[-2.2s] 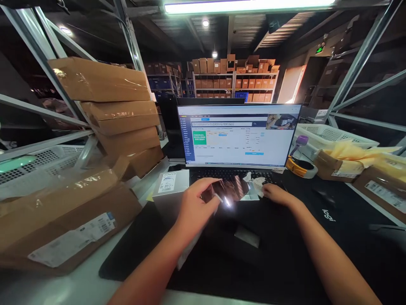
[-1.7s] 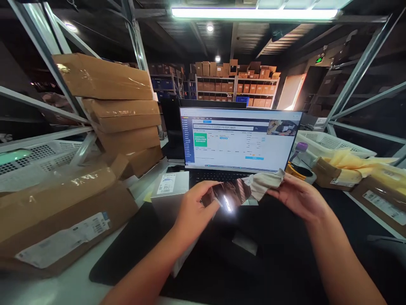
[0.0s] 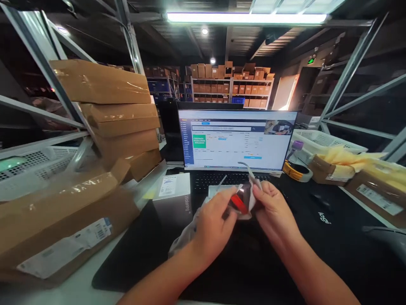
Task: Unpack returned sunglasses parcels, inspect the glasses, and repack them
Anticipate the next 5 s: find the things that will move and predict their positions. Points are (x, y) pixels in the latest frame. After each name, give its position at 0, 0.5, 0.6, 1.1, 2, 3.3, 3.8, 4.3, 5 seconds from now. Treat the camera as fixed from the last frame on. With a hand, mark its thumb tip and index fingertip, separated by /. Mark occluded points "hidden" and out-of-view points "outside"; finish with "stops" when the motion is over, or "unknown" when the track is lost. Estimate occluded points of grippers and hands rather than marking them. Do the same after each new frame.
mirrored shield sunglasses: (240, 200) (239, 199) (245, 202) (236, 199) (235, 216) (244, 207) (251, 190) (255, 196) (257, 206)
white cleaning cloth: (252, 197) (247, 201) (259, 193) (287, 183) (243, 237) (259, 200) (252, 211) (270, 200) (266, 195)
left hand: (228, 208)/(237, 191) (229, 208)/(237, 192) (231, 208)/(242, 193) (214, 197)/(223, 180) (225, 208)/(234, 203) (216, 202)/(219, 179) (242, 215)/(244, 205) (235, 210)/(249, 205) (245, 219)/(250, 217)
right hand: (251, 188)/(268, 202) (244, 198)/(265, 214) (256, 188)/(272, 203) (291, 185)/(303, 188) (245, 233)/(265, 227) (256, 193)/(275, 205) (247, 204)/(274, 221) (270, 186)/(291, 202) (272, 184)/(277, 200)

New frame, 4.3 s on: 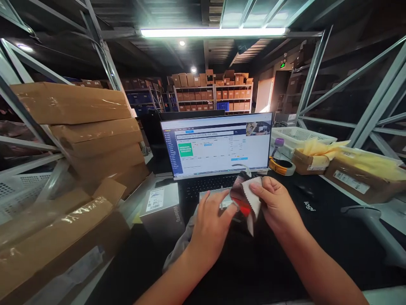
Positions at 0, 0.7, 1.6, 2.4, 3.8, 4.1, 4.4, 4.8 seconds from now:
mirrored shield sunglasses: (240, 197) (242, 206) (231, 191) (236, 208) (248, 231) (248, 237) (251, 230) (239, 199)
white cleaning cloth: (252, 198) (251, 194) (237, 201) hidden (261, 216) (251, 221) (267, 213) (285, 195)
left hand: (224, 213)/(235, 206) (233, 220)/(237, 217) (226, 214)/(229, 208) (221, 218)/(228, 214) (235, 238)/(243, 233) (239, 234)/(244, 234) (235, 234)/(242, 231) (230, 217)/(229, 213)
right hand: (250, 185)/(272, 197) (251, 183)/(259, 197) (232, 197)/(250, 214) unknown

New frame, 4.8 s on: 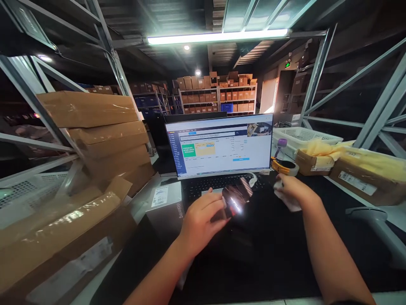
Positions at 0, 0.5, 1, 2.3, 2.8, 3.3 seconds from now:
mirrored shield sunglasses: (237, 197) (200, 181) (219, 186) (283, 240) (290, 222) (273, 216)
left hand: (229, 214)/(227, 210) (213, 200)/(204, 194) (229, 220)/(212, 185) (221, 273)/(228, 275) (232, 276)/(227, 243) (213, 271)/(213, 249)
right hand: (280, 187)/(276, 180) (226, 217)/(215, 200) (249, 188)/(240, 186) (306, 235)/(296, 230) (317, 223)/(304, 216) (301, 214)/(289, 208)

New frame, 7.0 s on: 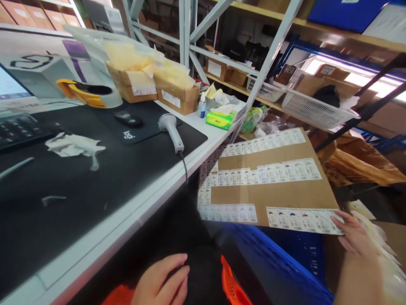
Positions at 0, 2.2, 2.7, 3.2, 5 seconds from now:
cardboard sheet with rows of labels: (266, 185) (249, 198) (252, 192) (194, 204) (226, 179)
left hand: (180, 270)/(189, 264) (203, 189)/(197, 180) (210, 205)/(211, 192) (123, 297)/(129, 279) outside
right hand: (329, 219)/(334, 214) (291, 247)/(293, 245) unknown

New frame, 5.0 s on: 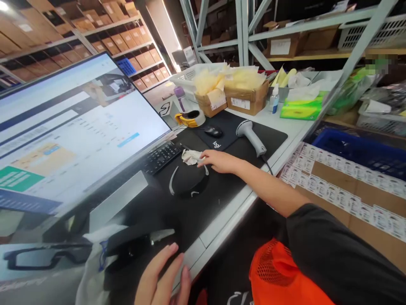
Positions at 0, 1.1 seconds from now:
mirrored shield sunglasses: (190, 184) (201, 191)
left hand: (183, 265)/(188, 255) (192, 211)/(174, 190)
right hand: (213, 163)/(200, 166) (219, 174)/(215, 180)

